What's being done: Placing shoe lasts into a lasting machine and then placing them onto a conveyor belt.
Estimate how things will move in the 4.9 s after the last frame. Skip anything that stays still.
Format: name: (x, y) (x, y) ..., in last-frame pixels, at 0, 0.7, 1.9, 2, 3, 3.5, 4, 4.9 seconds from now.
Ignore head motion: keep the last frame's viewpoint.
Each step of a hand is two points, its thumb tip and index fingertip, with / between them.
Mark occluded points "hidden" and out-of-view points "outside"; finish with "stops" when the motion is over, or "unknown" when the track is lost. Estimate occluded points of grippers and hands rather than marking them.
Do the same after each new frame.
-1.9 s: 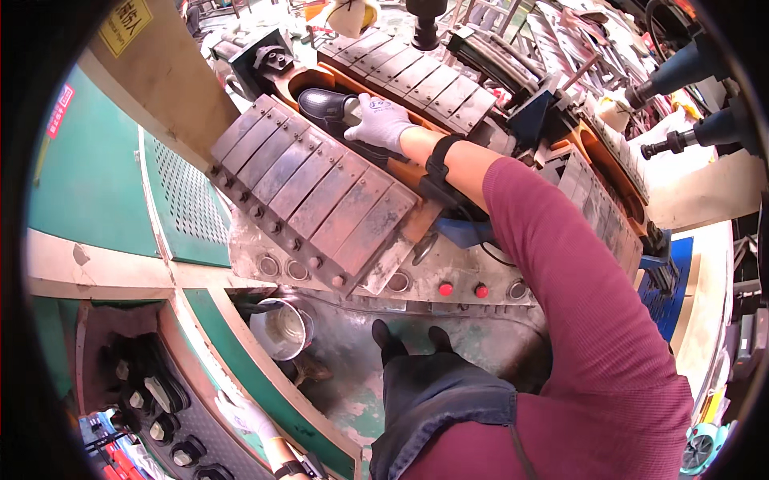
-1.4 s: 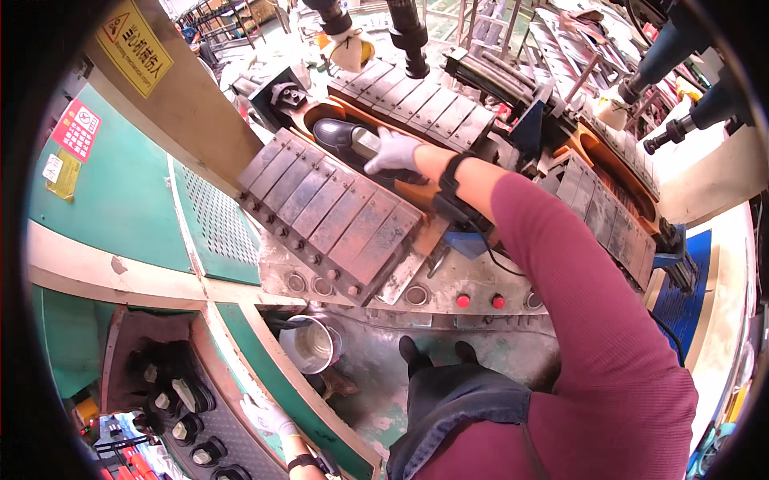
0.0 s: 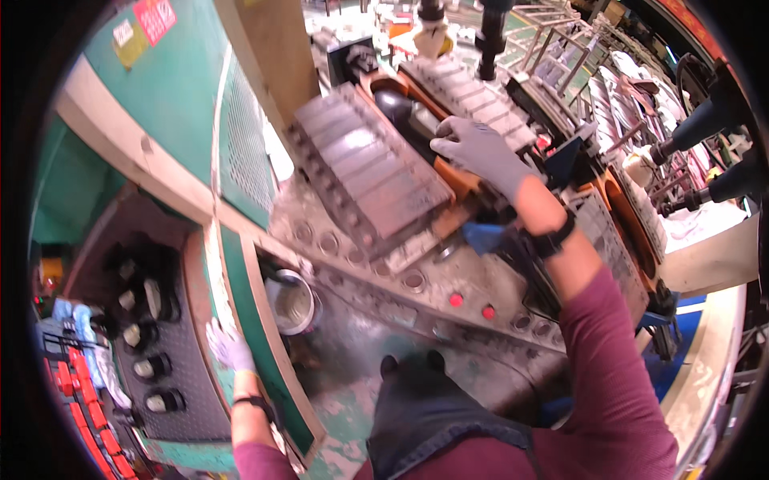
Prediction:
black shoe on a last: hidden hidden hidden hidden hidden outside outside (632, 333)
left hand: (225, 325)/(211, 317) (249, 306)/(216, 295) (486, 440)/(484, 434) (494, 453)/(496, 445) (578, 440)/(586, 436) (537, 477)/(546, 473) outside (622, 364)/(614, 326)
right hand: (441, 143)/(449, 136) (499, 442)/(500, 438) outside outside outside outside outside (567, 393)/(608, 379)

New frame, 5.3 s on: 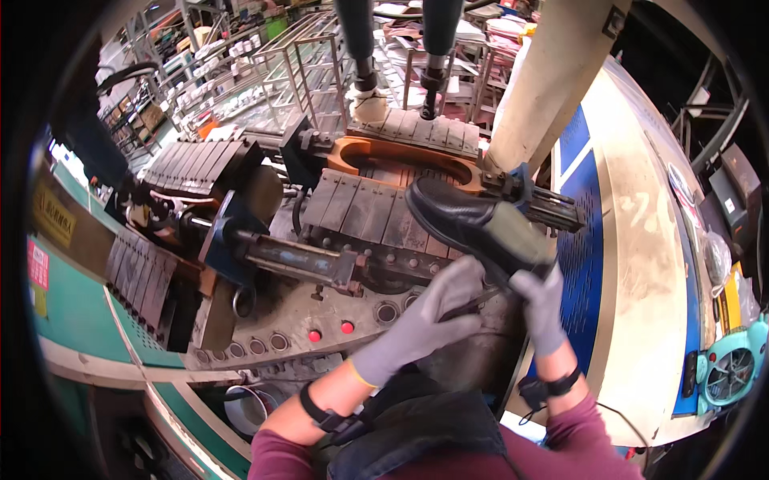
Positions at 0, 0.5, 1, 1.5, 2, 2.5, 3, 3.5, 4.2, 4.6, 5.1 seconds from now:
black shoe on a last: (481, 229) (436, 149) (404, 164) (402, 158) (397, 162) (397, 162) (397, 162) (397, 162) (397, 162) (397, 162) hidden
left hand: (472, 324)/(469, 271) (321, 403)/(325, 397) (345, 458)/(345, 456) (317, 425)/(318, 422) (329, 428)/(325, 425) (343, 443)/(343, 442) (337, 456)/(340, 456) outside outside outside (221, 448)/(198, 457)
right hand: (518, 276)/(528, 236) (453, 162)/(455, 152) (431, 183)/(424, 160) (424, 179)/(418, 157) (427, 193)/(426, 191) (429, 190)/(425, 190) (431, 187)/(431, 186) (410, 364)/(401, 358) (465, 409)/(468, 405) (413, 413)/(410, 409) (170, 301)/(176, 287)

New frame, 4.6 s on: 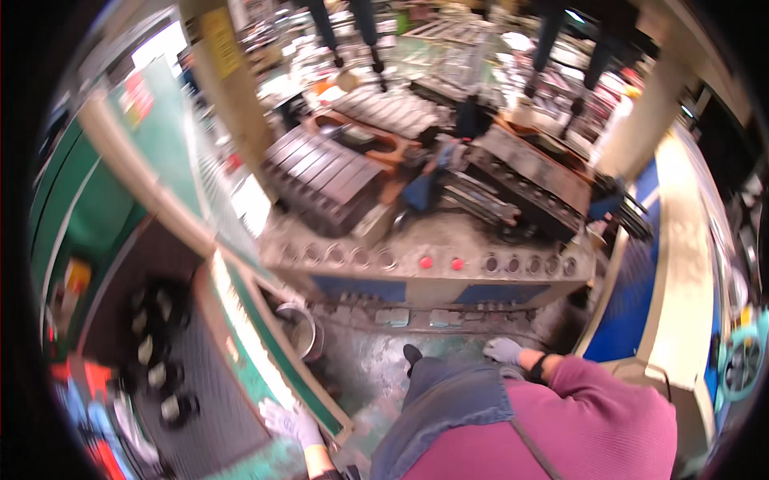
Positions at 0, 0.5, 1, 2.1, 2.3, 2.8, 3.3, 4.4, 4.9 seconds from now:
black shoe on a last: (354, 137) (354, 137) (340, 139) (252, 298) (227, 369) (200, 367) (194, 363) stops
left hand: (294, 401)/(262, 400) (267, 347)/(232, 348) (269, 351)/(233, 354) (240, 340)/(251, 330) (201, 370)/(215, 356) (178, 359)/(181, 355) (288, 413)/(271, 404) (286, 412)/(265, 404) unknown
right hand: (487, 359)/(484, 356) (344, 159)/(352, 154) (356, 151)/(362, 138) (263, 314)/(268, 288) (255, 398)/(246, 364) (419, 425)/(422, 406) (467, 430)/(471, 424) (417, 421)/(419, 417) (429, 419)/(430, 416)

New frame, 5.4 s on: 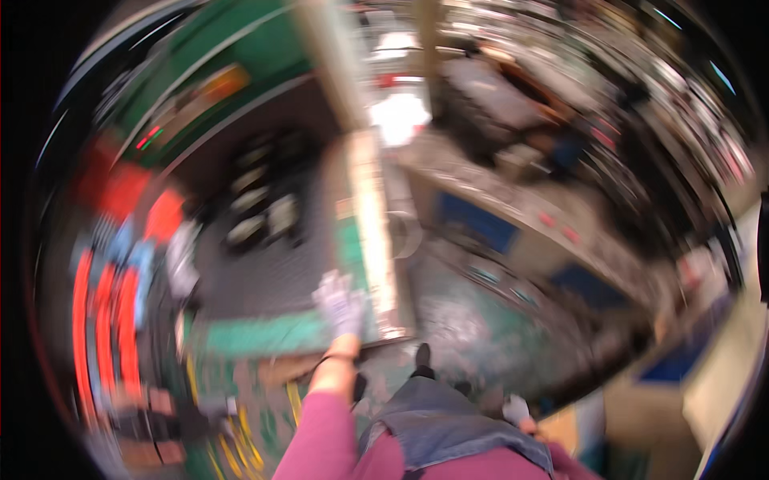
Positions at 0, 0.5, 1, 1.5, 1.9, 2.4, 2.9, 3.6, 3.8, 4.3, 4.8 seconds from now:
black shoe on a last: hidden hidden hidden hidden hidden outside outside (594, 201) (554, 88) (527, 81) (523, 84)
left hand: (359, 293)/(350, 278) (429, 314)/(443, 310) (551, 464)/(557, 465) (637, 461)/(630, 453) (627, 452)/(624, 441) outside (549, 401)/(553, 392) (372, 214)/(362, 202) (377, 216)/(362, 201) stops
right hand: (503, 401)/(504, 400) (474, 464)/(474, 466) outside outside outside outside outside (599, 237)/(605, 219) (563, 95)/(570, 89) (532, 82)/(536, 75) (527, 85)/(529, 80)

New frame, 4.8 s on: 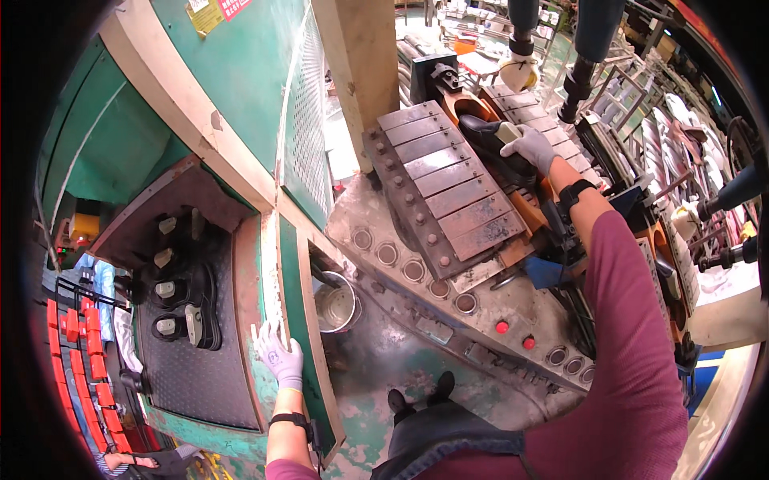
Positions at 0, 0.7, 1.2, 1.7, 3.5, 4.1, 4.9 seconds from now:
black shoe on a last: (667, 279) (667, 279) (667, 279) (667, 279) (653, 261) (725, 296) (193, 372)
left hand: (290, 343)/(274, 323) (289, 348)/(273, 328) (290, 331)/(276, 314) (288, 341)/(276, 321) (392, 431)/(383, 423) (628, 394)/(625, 347) (171, 375)/(178, 360)
right hand: (502, 152)/(508, 136) (488, 168)/(506, 144) (503, 399)/(507, 396) (496, 463)/(499, 464) (650, 285)/(660, 270) (714, 329)/(726, 307) (426, 476)/(429, 453)

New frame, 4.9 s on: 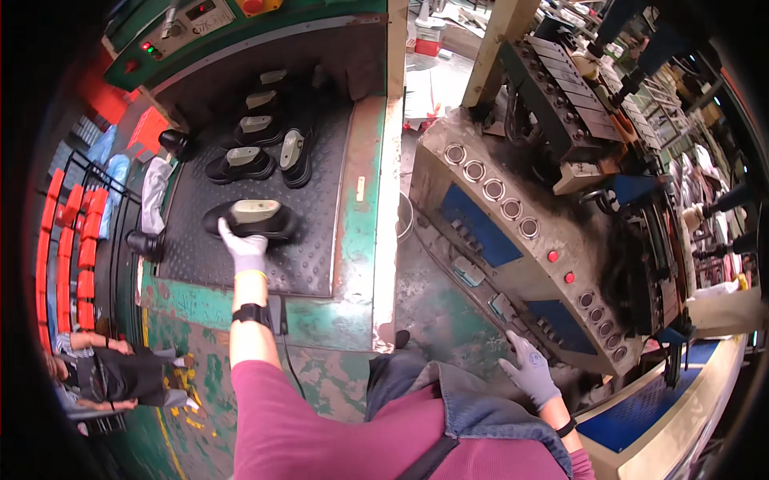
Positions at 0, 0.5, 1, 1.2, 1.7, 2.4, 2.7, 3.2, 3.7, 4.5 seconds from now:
black shoe on a last: (252, 220) (255, 189) stops
black shoe on a last: hidden hidden hidden hidden hidden outside outside (615, 362) (697, 296) (669, 258)
left hand: (223, 215)/(238, 204) (245, 184)/(250, 183) (516, 467)/(512, 465) outside (555, 472)/(558, 464) outside outside/(504, 479) (621, 347)/(619, 361) (628, 337)/(623, 328) (481, 331)/(476, 333)
right hand: (503, 363)/(512, 334) (497, 443)/(506, 438) outside outside outside outside outside (577, 394)/(609, 392) (702, 316)/(705, 315) (670, 280)/(676, 269)

